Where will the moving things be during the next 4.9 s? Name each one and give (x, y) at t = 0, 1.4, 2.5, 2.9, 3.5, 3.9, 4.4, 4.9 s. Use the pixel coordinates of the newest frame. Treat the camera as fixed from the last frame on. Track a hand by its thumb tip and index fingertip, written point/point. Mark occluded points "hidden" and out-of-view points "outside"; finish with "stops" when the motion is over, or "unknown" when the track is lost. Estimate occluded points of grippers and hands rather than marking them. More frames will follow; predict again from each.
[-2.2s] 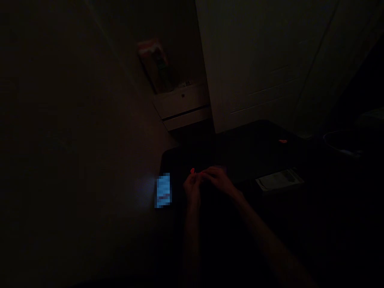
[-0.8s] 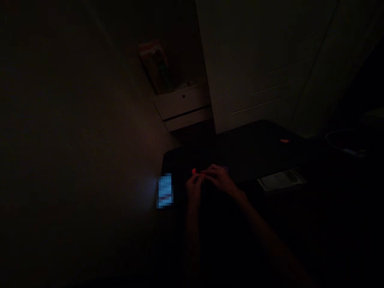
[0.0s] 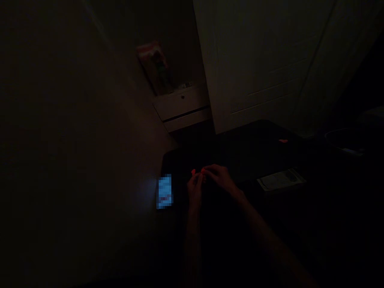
right hand: (204, 171)/(202, 169) (204, 176)/(203, 175) (201, 179)/(196, 172) (201, 177)/(196, 173) (201, 177)/(197, 175) (201, 175)/(197, 175) (201, 174)/(197, 174) (200, 179)/(195, 172)

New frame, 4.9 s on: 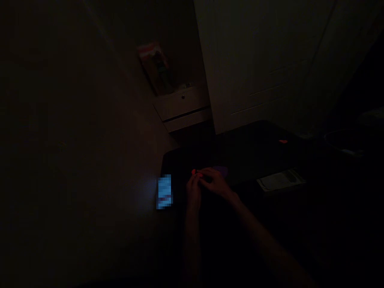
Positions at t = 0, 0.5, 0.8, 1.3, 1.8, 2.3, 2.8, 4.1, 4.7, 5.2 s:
right hand: (199, 179)/(195, 172) (199, 178)/(197, 171) (199, 180)/(194, 172) (199, 178)/(195, 175) (199, 177)/(196, 178) (200, 175)/(198, 180) (199, 178)/(194, 173) (199, 178)/(197, 176) stops

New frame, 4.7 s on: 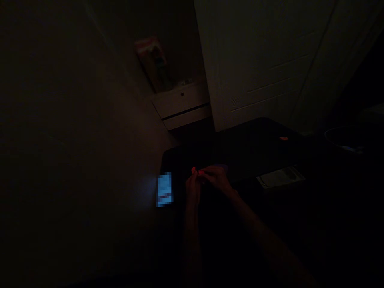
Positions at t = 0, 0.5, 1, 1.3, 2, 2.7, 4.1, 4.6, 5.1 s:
right hand: (199, 174)/(198, 174) (198, 179)/(196, 173) (200, 175)/(198, 174) (200, 175)/(196, 175) (202, 175)/(207, 151) (198, 183)/(210, 152) (199, 174)/(195, 170) (200, 174)/(194, 170) (200, 174)/(196, 173)

